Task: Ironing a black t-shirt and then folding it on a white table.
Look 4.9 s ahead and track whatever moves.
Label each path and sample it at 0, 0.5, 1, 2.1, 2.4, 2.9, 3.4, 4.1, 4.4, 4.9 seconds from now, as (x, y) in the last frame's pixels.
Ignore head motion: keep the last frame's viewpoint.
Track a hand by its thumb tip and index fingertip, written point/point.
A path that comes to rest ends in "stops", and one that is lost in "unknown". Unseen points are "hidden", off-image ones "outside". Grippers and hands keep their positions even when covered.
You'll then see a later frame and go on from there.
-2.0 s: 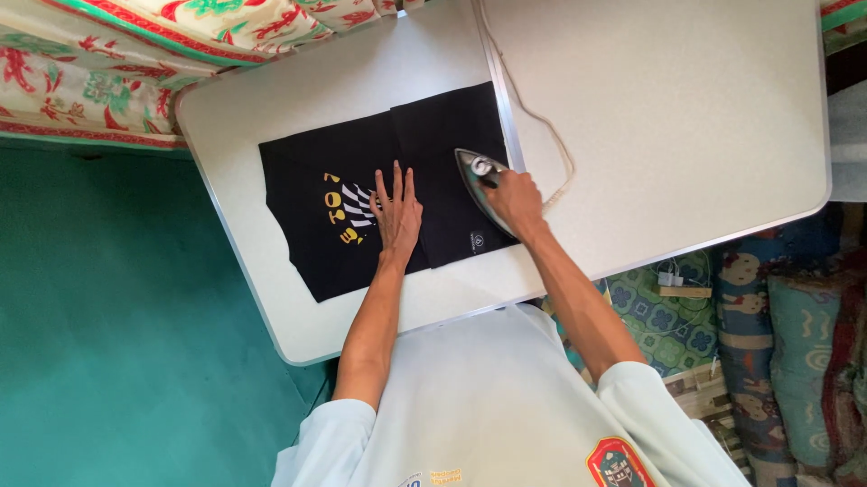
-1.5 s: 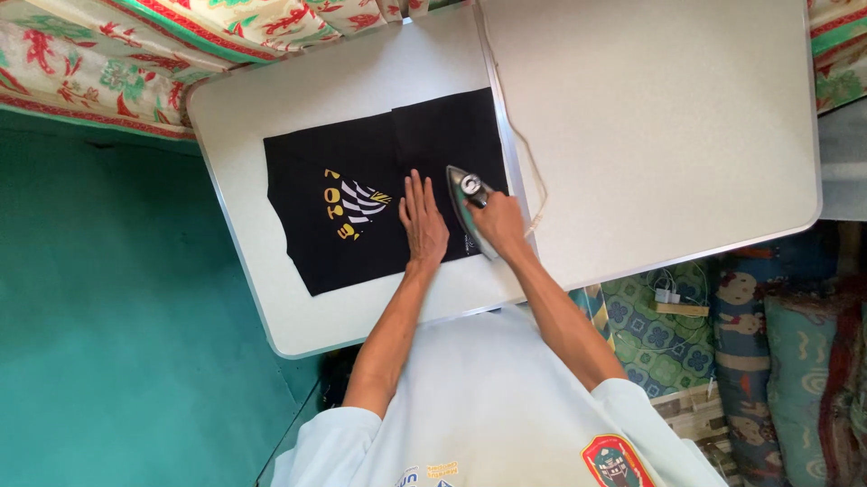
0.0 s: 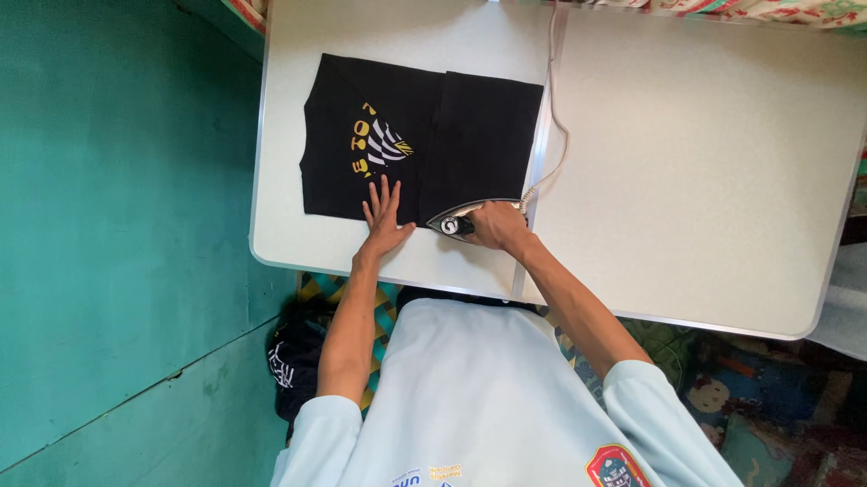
corded clothes iron: (473, 223) (475, 215) (473, 216) (471, 217) (475, 201) (477, 188) (482, 174) (483, 163) (510, 165) (487, 151)
left hand: (416, 228)/(398, 180) (422, 225)/(397, 182) (425, 224)/(397, 181) (425, 224)/(398, 179) (426, 221)/(398, 177) (425, 216)/(398, 174) (420, 212)/(419, 175) (435, 142)/(428, 140) (432, 141)/(425, 136) (431, 145)/(435, 112)
right hand: (462, 238)/(469, 221) (468, 227)/(475, 217) (467, 231)/(476, 218) (465, 234)/(471, 218) (466, 212)/(473, 198) (462, 197)/(469, 182) (470, 168)/(486, 171) (475, 153)/(490, 162) (501, 154)/(514, 167) (480, 141)/(497, 146)

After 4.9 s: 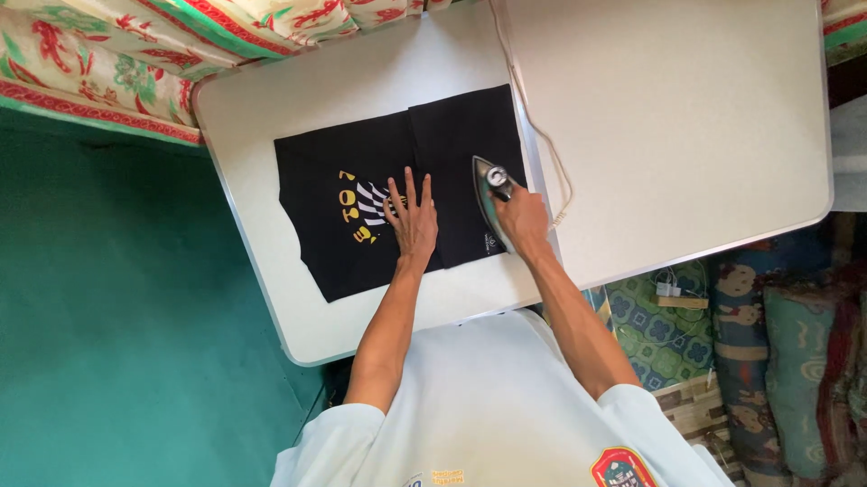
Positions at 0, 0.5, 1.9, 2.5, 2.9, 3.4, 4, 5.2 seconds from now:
corded clothes iron: (499, 199) (464, 210) (494, 214) (487, 194) (519, 170) (462, 123) (477, 107) (529, 106)
left hand: (433, 204)/(427, 174) (431, 206)/(425, 177) (462, 211)/(452, 179) (434, 186)/(427, 163) (415, 153)/(408, 137) (421, 132)/(405, 100) (422, 127)/(407, 94) (401, 144)/(388, 114)
right hand: (489, 194)/(504, 189) (454, 204)/(471, 203) (486, 212)/(502, 211) (479, 193)/(498, 195) (509, 166)/(523, 178) (451, 126)/(467, 113) (466, 106)/(481, 99) (514, 96)/(532, 108)

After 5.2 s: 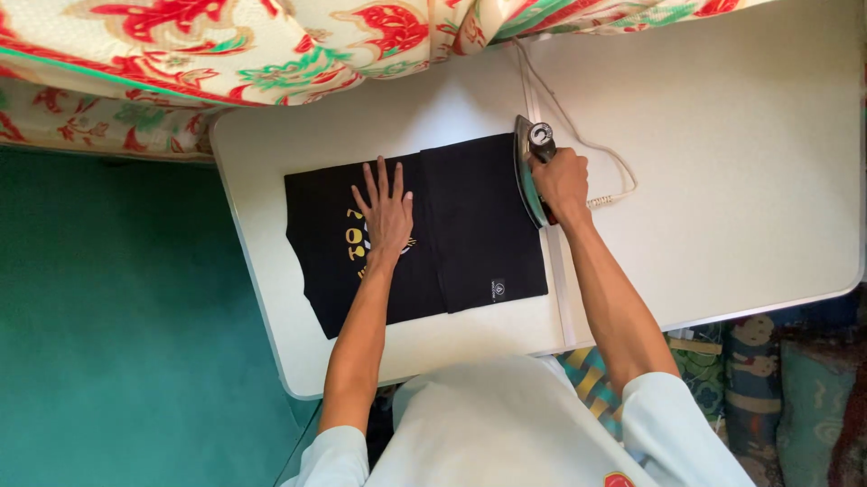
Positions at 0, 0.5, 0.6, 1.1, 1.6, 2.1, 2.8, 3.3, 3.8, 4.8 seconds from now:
corded clothes iron: (538, 165) (454, 179) (459, 179) (547, 164) (545, 177) (473, 242) (488, 268) (498, 282) (543, 280) (502, 316)
left hand: (409, 193)/(398, 163) (406, 186)/(386, 156) (431, 186)/(421, 153) (445, 182)/(434, 149) (422, 180)/(408, 148) (431, 234)/(423, 200) (451, 259)/(444, 229) (468, 299)/(460, 267) (430, 317)/(397, 301) (454, 322)/(398, 299)
right hand: (523, 156)/(540, 166) (443, 180)/(464, 179) (447, 179)/(467, 176) (538, 150)/(555, 165) (534, 164)/(550, 181) (462, 243)/(481, 245) (476, 266)/(494, 267) (494, 275)/(508, 272) (536, 286)/(550, 278) (501, 333)/(503, 314)

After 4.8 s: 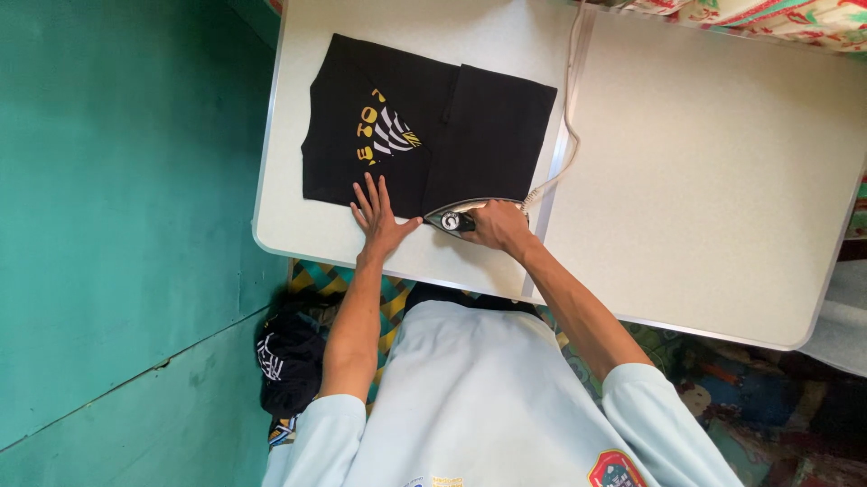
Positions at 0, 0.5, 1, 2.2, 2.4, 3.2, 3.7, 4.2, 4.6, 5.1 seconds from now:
corded clothes iron: (471, 221) (473, 216) (471, 222) (485, 177) (522, 181) (519, 180) (476, 155) (497, 165) (528, 172) (547, 170)
left hand: (423, 223)/(379, 176) (422, 223)/(379, 176) (421, 224)/(376, 177) (456, 144)/(451, 141) (453, 144)/(449, 140) (448, 142)/(443, 135) (445, 144)/(458, 110) (451, 145)/(456, 110) (451, 146)/(456, 108) (463, 163)/(468, 125)
right hand: (464, 235)/(473, 220) (465, 229)/(477, 217) (464, 236)/(472, 217) (473, 170)/(492, 183) (513, 171)/(527, 183) (512, 168)/(523, 186) (468, 144)/(481, 154) (492, 155)/(508, 167) (526, 157)/(537, 176) (543, 153)/(553, 174)

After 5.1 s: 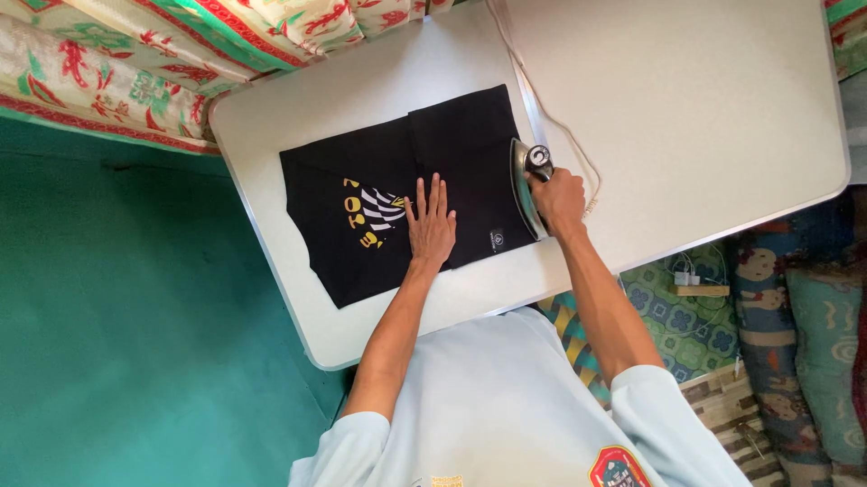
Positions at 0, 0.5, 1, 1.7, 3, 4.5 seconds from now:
corded clothes iron: (535, 185) (525, 205) (528, 245) (581, 204) (514, 171) (523, 216)
left hand: (455, 212)/(441, 179) (463, 220)/(452, 189) (461, 256)/(419, 233) (466, 259)/(422, 234) (485, 262)/(426, 240) (440, 248)/(421, 229)
right hand: (525, 174)/(542, 184) (517, 198)/(533, 201) (522, 249)/(529, 241) (567, 210)/(583, 200) (509, 184)/(519, 167) (511, 215)/(527, 211)

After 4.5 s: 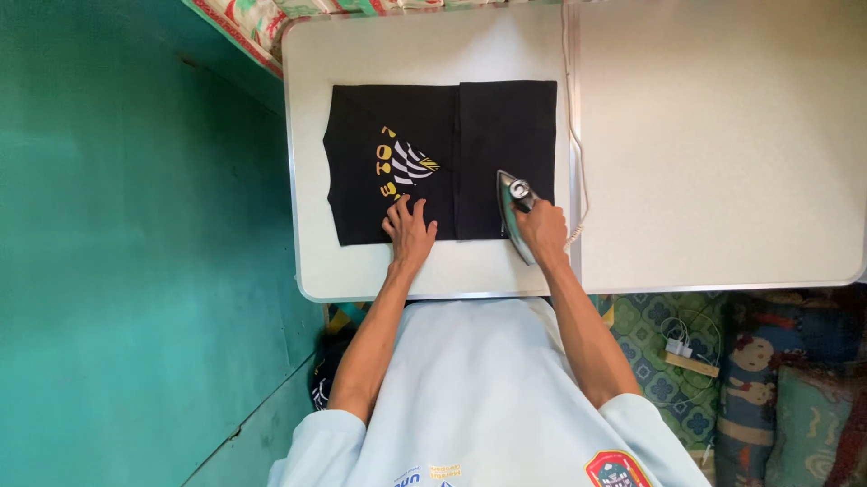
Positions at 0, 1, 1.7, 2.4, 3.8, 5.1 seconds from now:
corded clothes iron: (520, 212) (512, 198) (478, 170) (487, 172) (484, 199) (512, 219)
left hand: (434, 224)/(422, 201) (446, 156)/(442, 155) (445, 156)/(450, 130) (447, 160)/(446, 125) (450, 197)/(446, 167) (453, 217)/(444, 180)
right hand: (509, 207)/(526, 210) (504, 192)/(518, 205) (464, 164)/(484, 175) (480, 164)/(496, 169) (477, 190)/(494, 195) (505, 234)/(514, 222)

